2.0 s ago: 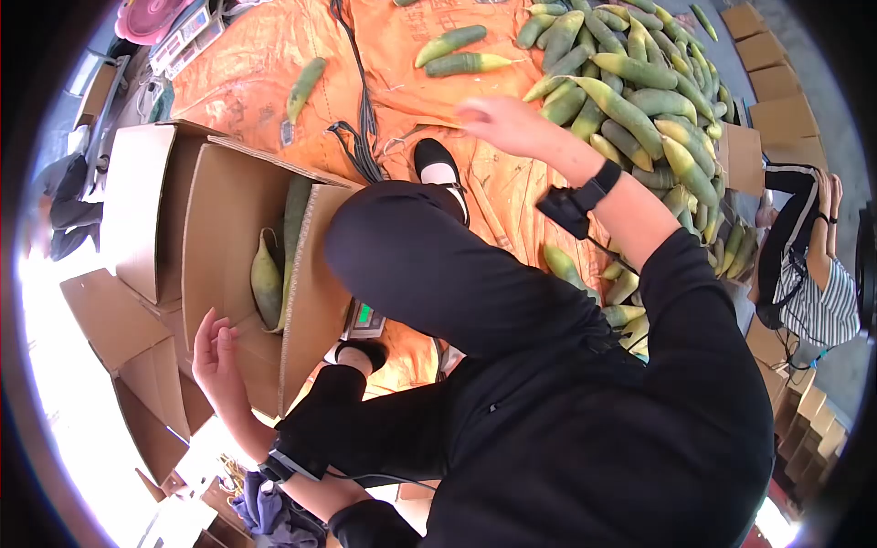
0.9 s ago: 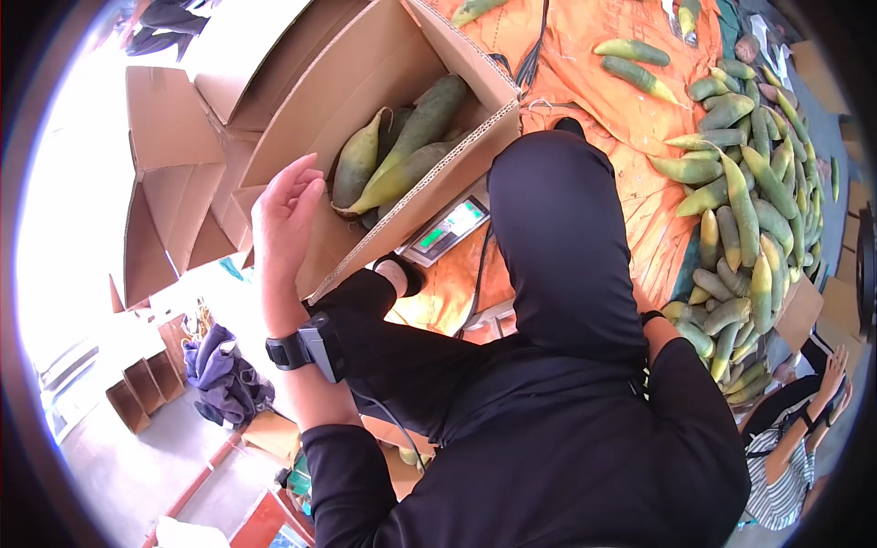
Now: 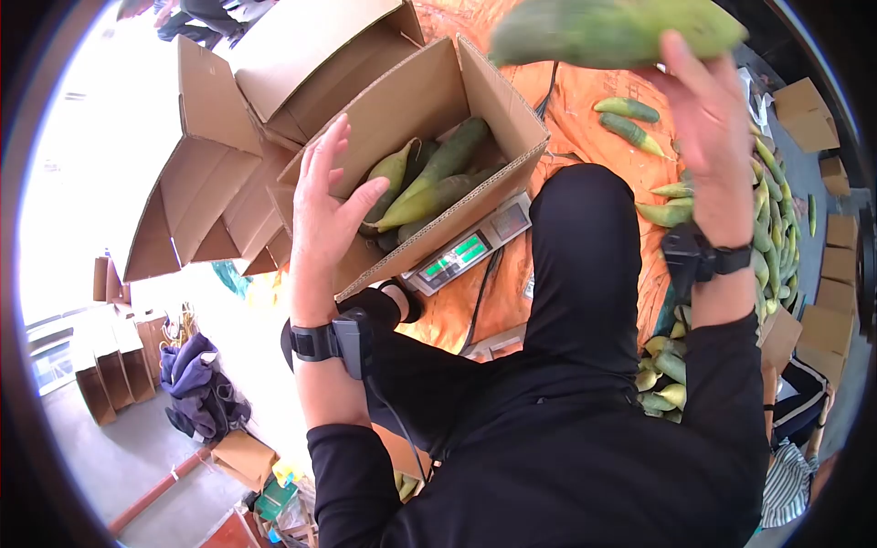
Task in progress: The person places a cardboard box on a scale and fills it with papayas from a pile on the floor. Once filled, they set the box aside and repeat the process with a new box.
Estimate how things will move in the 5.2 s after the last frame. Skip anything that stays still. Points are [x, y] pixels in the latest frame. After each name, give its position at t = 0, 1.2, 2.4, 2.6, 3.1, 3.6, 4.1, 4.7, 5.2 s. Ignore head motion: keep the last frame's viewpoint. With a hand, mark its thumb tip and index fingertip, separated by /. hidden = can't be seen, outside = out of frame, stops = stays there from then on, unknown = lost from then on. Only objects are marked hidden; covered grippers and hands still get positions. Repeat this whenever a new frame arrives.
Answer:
large curved green papaya: [610, 30] [410, 156] stops
left hand: [384, 180]/[348, 121] [357, 178]/[352, 153] [351, 175]/[350, 158] [351, 173]/[351, 157] [349, 173]/[347, 159] [355, 171]/[352, 156] [364, 173]/[361, 157] [373, 176]/[372, 161] [375, 177]/[376, 159]
right hand: [667, 27]/[650, 0] [531, 91]/[527, 83] [527, 91]/[524, 79] [582, 80]/[572, 67] [689, 232]/[690, 231] [699, 265]/[700, 243] [683, 284]/[684, 265] [688, 277]/[691, 268] [666, 297]/[679, 281]

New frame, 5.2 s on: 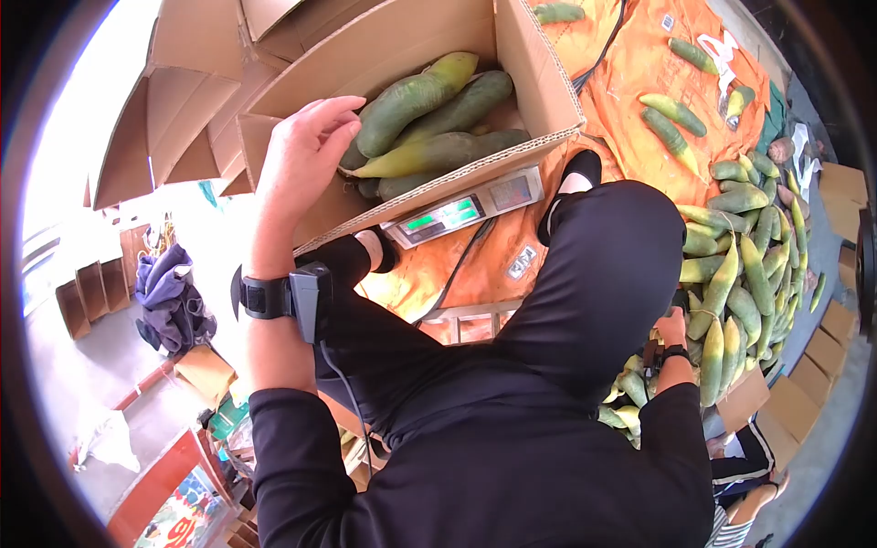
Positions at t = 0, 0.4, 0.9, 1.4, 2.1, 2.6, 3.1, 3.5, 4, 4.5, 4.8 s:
open cardboard box: [415, 116] [415, 116] [415, 116] [415, 116] [415, 116] [404, 112] [421, 109] [371, 123] [227, 247] [247, 357] [267, 368]
short dark green papaya: hidden [701, 242] [448, 95] [510, 90] stops
left hand: [351, 126]/[358, 103] [348, 134]/[360, 105] [268, 135]/[253, 105] [261, 153]/[248, 127] [250, 149]/[217, 132] [267, 163]/[260, 164] [279, 192]/[277, 201] [249, 206]/[247, 206] [183, 319]/[187, 325] [227, 413]/[228, 415] [258, 423]/[258, 430]
right hand: [654, 320]/[672, 309] [677, 254]/[699, 227] [446, 119]/[378, 75] [521, 43]/[513, 12] [532, 35]/[550, 14] [528, 42]/[556, 25] [530, 53]/[553, 49] [444, 62]/[469, 57] [227, 196]/[244, 182] [230, 324]/[234, 315] [274, 354]/[276, 349]

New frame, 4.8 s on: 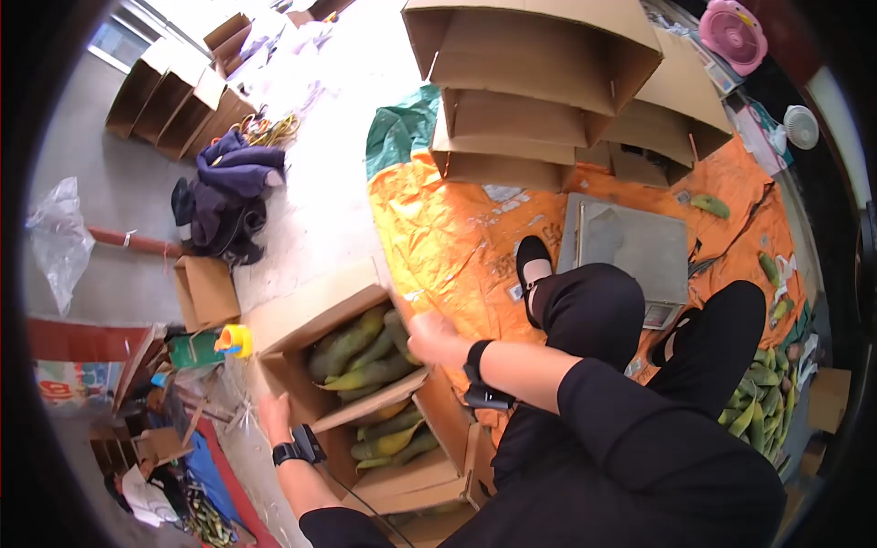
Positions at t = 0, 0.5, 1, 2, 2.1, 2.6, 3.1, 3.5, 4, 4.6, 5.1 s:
open cardboard box: [343, 345] [339, 351] [401, 340] stops
open cardboard box: [528, 48] [528, 48] [528, 48] [538, 13] outside [708, 66] [675, 214] [672, 226] [667, 217] stops
left hand: [284, 395]/[273, 401] [285, 410]/[284, 411] [309, 292]/[299, 280] outside outside [773, 119]/[768, 94] [724, 275]/[723, 263] [733, 285]/[740, 265] [754, 322]/[763, 318] [700, 324]/[705, 318] [693, 324]/[694, 321]
right hand: [420, 340]/[420, 336] [415, 305]/[417, 301] [689, 243]/[687, 240] [710, 305]/[707, 294] [707, 307]/[705, 296] [693, 321]/[693, 311] [695, 336]/[689, 327] [684, 341]/[678, 326] [739, 373]/[734, 362] [754, 414]/[762, 421] [732, 421]/[744, 423]

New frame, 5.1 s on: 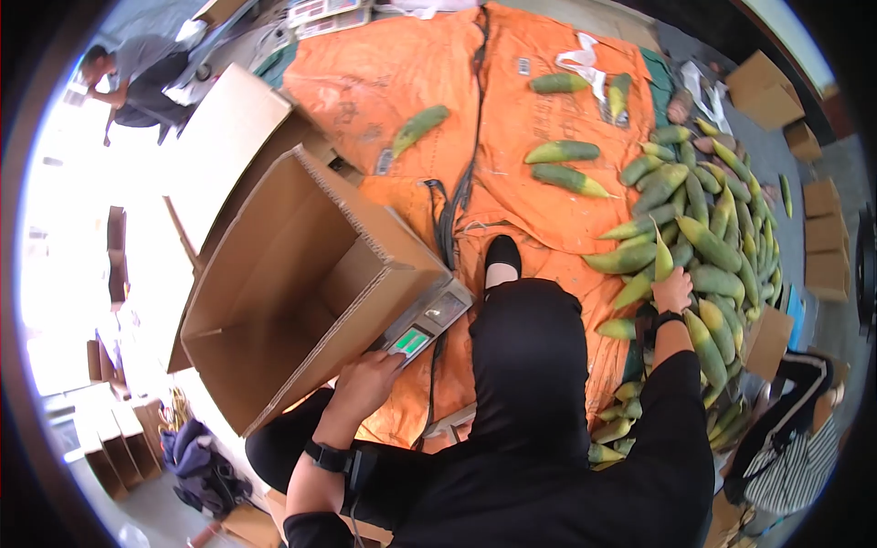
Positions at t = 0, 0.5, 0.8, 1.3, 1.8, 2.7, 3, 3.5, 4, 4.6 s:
long papaya with thin tail: [663, 262] [644, 257] [628, 187] [201, 361] [283, 324] [279, 327] [310, 330] [331, 338] stops
long tapered green papaya: [637, 286] [637, 286] [637, 286] [637, 286] [637, 286] [637, 286] [657, 274] [661, 269] [654, 282] [481, 205]
left hand: [400, 369]/[400, 363] [386, 382]/[390, 371] [361, 408]/[359, 395] [265, 399]/[193, 343] [270, 380]/[251, 335] [286, 348]/[292, 309] [302, 352]/[310, 313] [281, 338]/[288, 302] [265, 362]/[264, 328] [273, 419]/[249, 344]
right hand: [656, 287]/[676, 273] [632, 275]/[646, 253] [638, 194]/[656, 153] [210, 380]/[203, 304] [329, 336]/[310, 301] [608, 327]/[609, 325] [614, 313]/[618, 306] [616, 287]/[622, 279] [655, 285]/[659, 274] [520, 367]/[514, 335]

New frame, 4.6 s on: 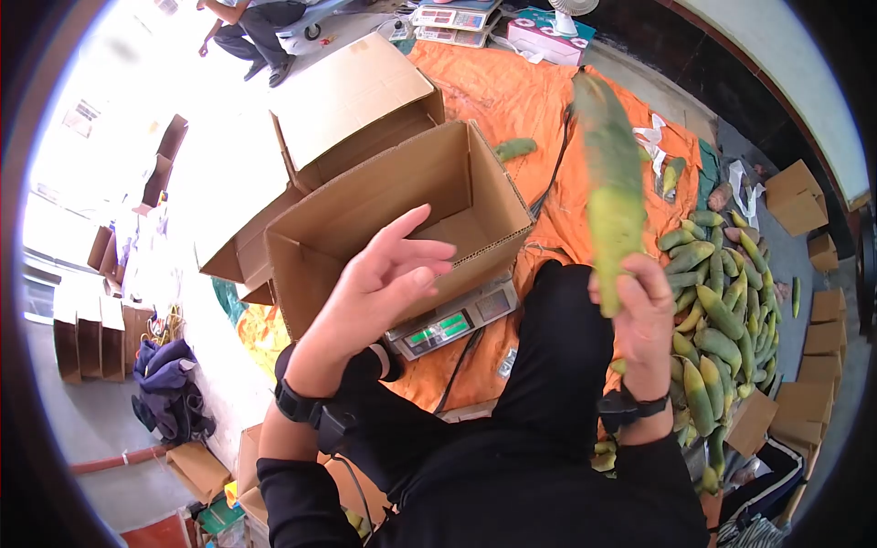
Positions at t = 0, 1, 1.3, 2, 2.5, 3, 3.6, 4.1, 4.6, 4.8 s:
long tapered green papaya: [611, 185] [425, 228] [428, 232] [430, 233] [431, 233] [431, 233] [431, 233] [431, 233] hidden hidden
short green and yellow papaya: [650, 370] [650, 370] [650, 370] [642, 368] [652, 366] [647, 272] [422, 245] [405, 222] hidden hidden
left hand: [430, 273]/[427, 212] [391, 254]/[397, 219] [386, 257]/[398, 225] [368, 252]/[376, 228] [377, 266]/[385, 242] [356, 260]/[363, 231] [373, 268]/[396, 191] [387, 248]/[382, 227] [398, 230]/[414, 215] [389, 225]/[402, 196]
right hand: [620, 280]/[620, 257] [598, 276]/[589, 264] [622, 293]/[619, 287] [614, 360]/[628, 356] [633, 356]/[639, 354] [664, 292]/[661, 277] [488, 242]/[448, 229] [518, 199]/[512, 172] [518, 220]/[514, 194] [540, 217]/[538, 199]

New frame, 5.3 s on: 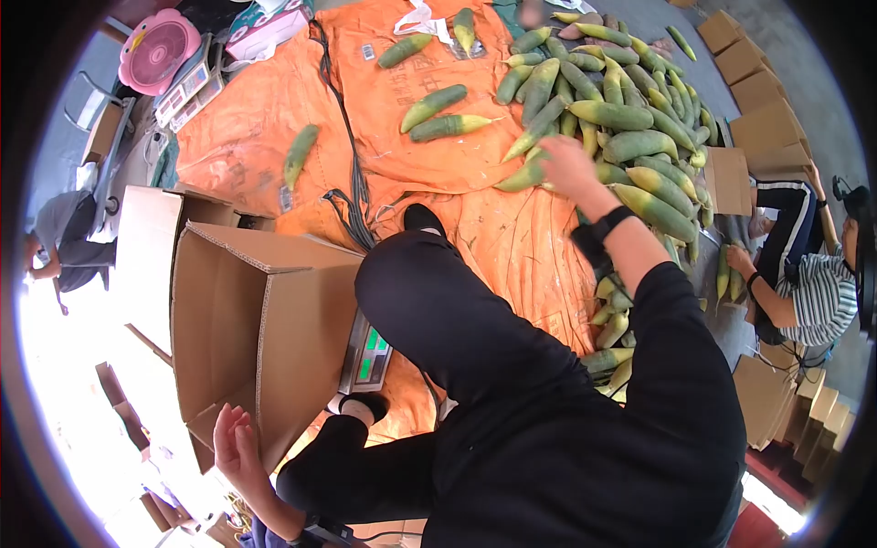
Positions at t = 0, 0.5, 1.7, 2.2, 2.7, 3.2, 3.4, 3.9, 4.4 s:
plump yellow-green papaya: [655, 212] [660, 191] [205, 350] [219, 397] hidden hidden hidden hidden hidden
left hand: [237, 426]/[225, 407] [230, 411]/[222, 394] [186, 445]/[160, 416] [236, 426]/[205, 396] [268, 405]/[260, 384] [236, 422]/[226, 406] [237, 425]/[227, 410] [238, 418]/[230, 406] [242, 418]/[232, 406]
right hand: [546, 161]/[543, 145] [650, 212]/[647, 194] [221, 309]/[173, 299] [224, 379]/[198, 372] [237, 332]/[229, 313] [475, 146]/[472, 131] [602, 190]/[607, 177] [634, 234]/[648, 220] [634, 234]/[633, 223]

